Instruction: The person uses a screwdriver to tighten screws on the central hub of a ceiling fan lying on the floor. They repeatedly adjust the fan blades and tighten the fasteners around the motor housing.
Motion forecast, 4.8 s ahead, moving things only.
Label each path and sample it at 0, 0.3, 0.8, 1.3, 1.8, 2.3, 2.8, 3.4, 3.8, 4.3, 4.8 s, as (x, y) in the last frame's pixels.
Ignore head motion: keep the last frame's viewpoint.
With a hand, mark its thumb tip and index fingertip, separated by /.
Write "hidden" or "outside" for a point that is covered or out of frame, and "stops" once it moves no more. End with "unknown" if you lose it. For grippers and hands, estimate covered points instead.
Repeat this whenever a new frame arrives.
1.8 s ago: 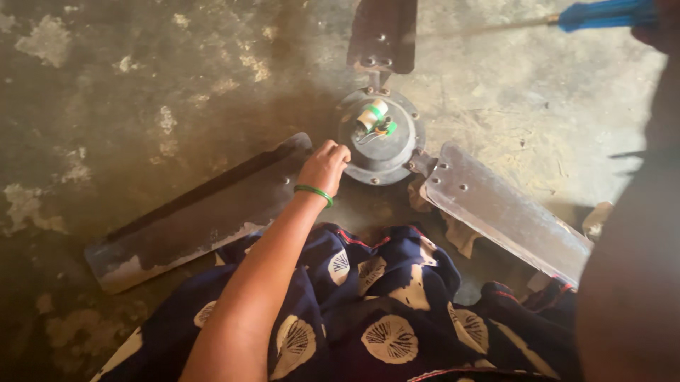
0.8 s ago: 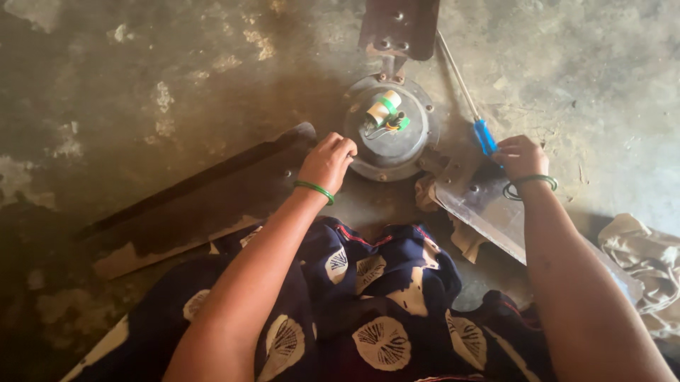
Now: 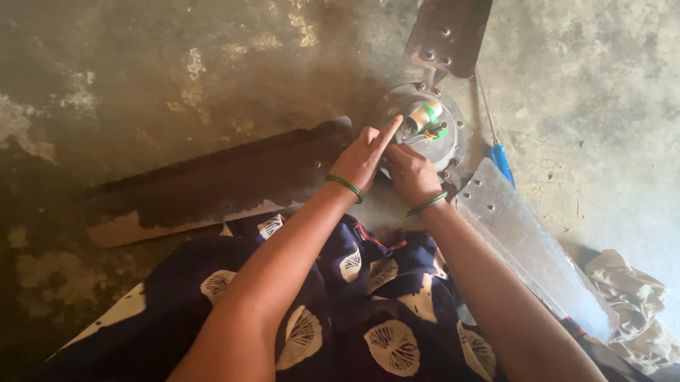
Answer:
left hand: (373, 156)/(395, 118) (371, 158)/(398, 116) (362, 145)/(368, 116) (356, 152)/(337, 112) stops
right hand: (389, 163)/(383, 149) (387, 164)/(379, 156) (385, 164)/(384, 156) (385, 160)/(385, 151) (384, 160)/(383, 152) (374, 162)/(383, 150) (373, 164)/(383, 150) (379, 165)/(386, 152) stops

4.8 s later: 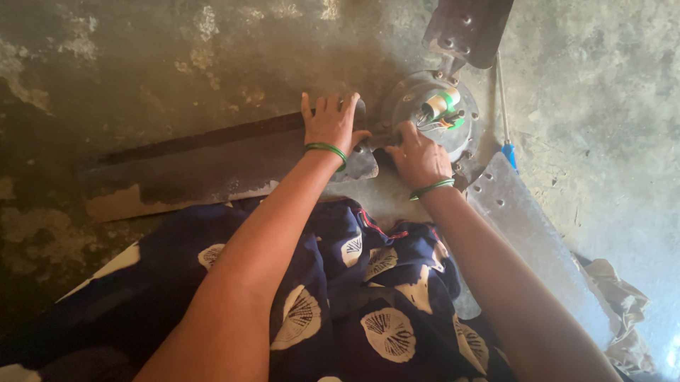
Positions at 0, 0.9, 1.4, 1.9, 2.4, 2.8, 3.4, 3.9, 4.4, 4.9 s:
left hand: (365, 135)/(353, 94) (366, 135)/(354, 95) (364, 137)/(364, 93) (365, 138)/(368, 105) stops

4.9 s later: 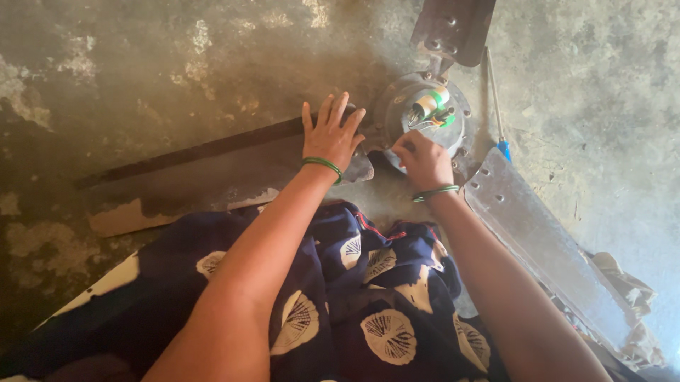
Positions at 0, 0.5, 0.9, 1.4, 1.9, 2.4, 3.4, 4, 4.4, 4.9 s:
blue-handled screwdriver: (498, 115) (498, 115) (498, 115) (498, 115) (498, 115) (498, 115) (493, 122) (560, 108) (551, 153) (527, 180)
three-blade ceiling fan: (425, 123) (427, 123) (426, 123) (426, 122) (422, 125) (422, 125) (428, 127) (434, 134) stops
left hand: (361, 140)/(361, 111) (362, 139)/(362, 111) (361, 140)/(361, 111) (361, 139)/(361, 110) (358, 139)/(360, 111) (359, 138)/(360, 111) (356, 130)/(358, 88) (387, 106)/(393, 54) (479, 144)/(505, 101) (451, 141)/(462, 134)
right hand: (396, 149)/(399, 145) (398, 141)/(397, 136) (382, 146)/(387, 139) (385, 146)/(386, 136) (381, 146)/(386, 138) (382, 146)/(383, 139) (493, 156)/(511, 155) (548, 128)/(563, 125) (559, 170)/(571, 149) (646, 224)/outside

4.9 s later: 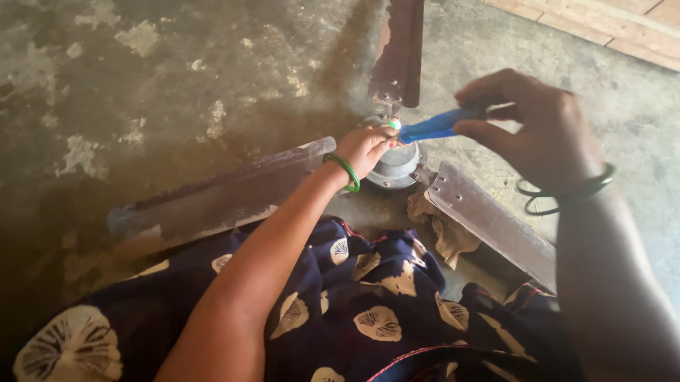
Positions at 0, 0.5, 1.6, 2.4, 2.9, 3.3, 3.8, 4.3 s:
blue-handled screwdriver: (409, 133) (397, 127) (393, 123) (379, 126) (377, 132) (383, 122) (381, 133) (379, 127)
left hand: (391, 143)/(399, 139) (392, 144)/(403, 140) (389, 143)/(401, 140) (379, 144)/(388, 148) (377, 148)/(384, 151) (375, 149)/(380, 150) (377, 149)/(385, 151) (376, 147)/(387, 148)
right hand: (461, 129)/(464, 95) (415, 125)/(421, 83) (406, 121)/(413, 79) (381, 117)/(386, 79) (372, 120)/(385, 86) (374, 124)/(379, 91) (379, 122)/(382, 95) (383, 118)/(386, 88)

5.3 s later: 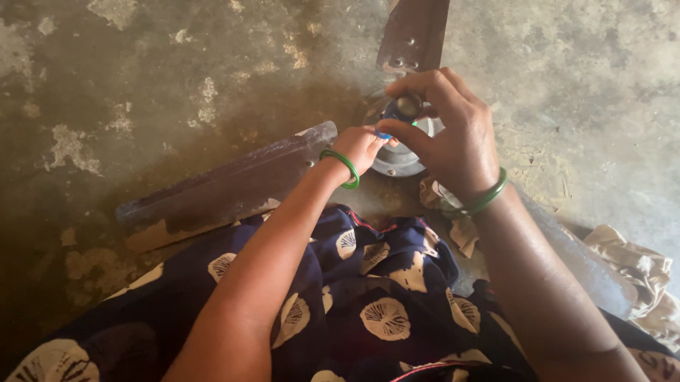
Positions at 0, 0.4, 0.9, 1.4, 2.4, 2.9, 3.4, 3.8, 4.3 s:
blue-handled screwdriver: (386, 132) (383, 124) (384, 122) (382, 123) (380, 122) (377, 121) (377, 133) (378, 124) (360, 111)
left hand: (384, 139)/(393, 141) (381, 139)/(385, 141) (380, 140)/(381, 140) (377, 142)/(376, 142) (376, 143)/(377, 141) (375, 142)/(376, 139) (369, 152)/(368, 137) (340, 168)/(334, 118) (334, 179)/(335, 127)
right hand: (380, 126)/(392, 85) (390, 128)/(399, 86) (389, 127)/(399, 84) (380, 127)/(398, 87) (376, 131)/(386, 91) (375, 130)/(383, 90) (381, 142)/(379, 101) (378, 131)/(379, 93) (346, 120)/(354, 87)

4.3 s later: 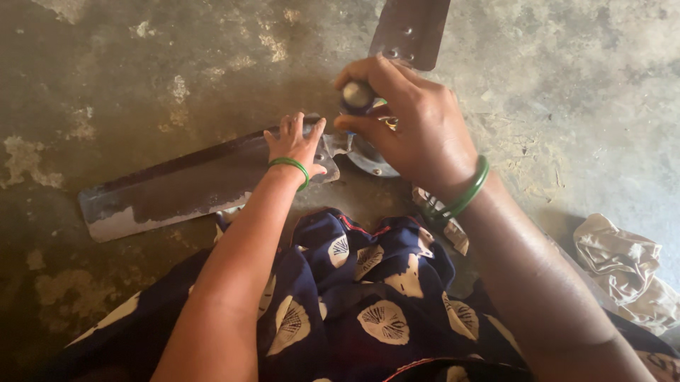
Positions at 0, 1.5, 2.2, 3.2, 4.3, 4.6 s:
blue-handled screwdriver: (355, 110) (382, 99) (382, 118) (373, 117) (393, 122) (394, 129)
left hand: (324, 174)/(322, 119) (386, 134)/(381, 83) (381, 137)/(377, 103) (321, 171)/(309, 114) (408, 134)/(405, 115) (409, 141)/(403, 126)
right hand: (339, 121)/(348, 83) (380, 66)/(407, 38) (380, 35)/(382, 74) (418, 19)/(405, 64) (414, 57)/(411, 83) (402, 81)/(397, 94)

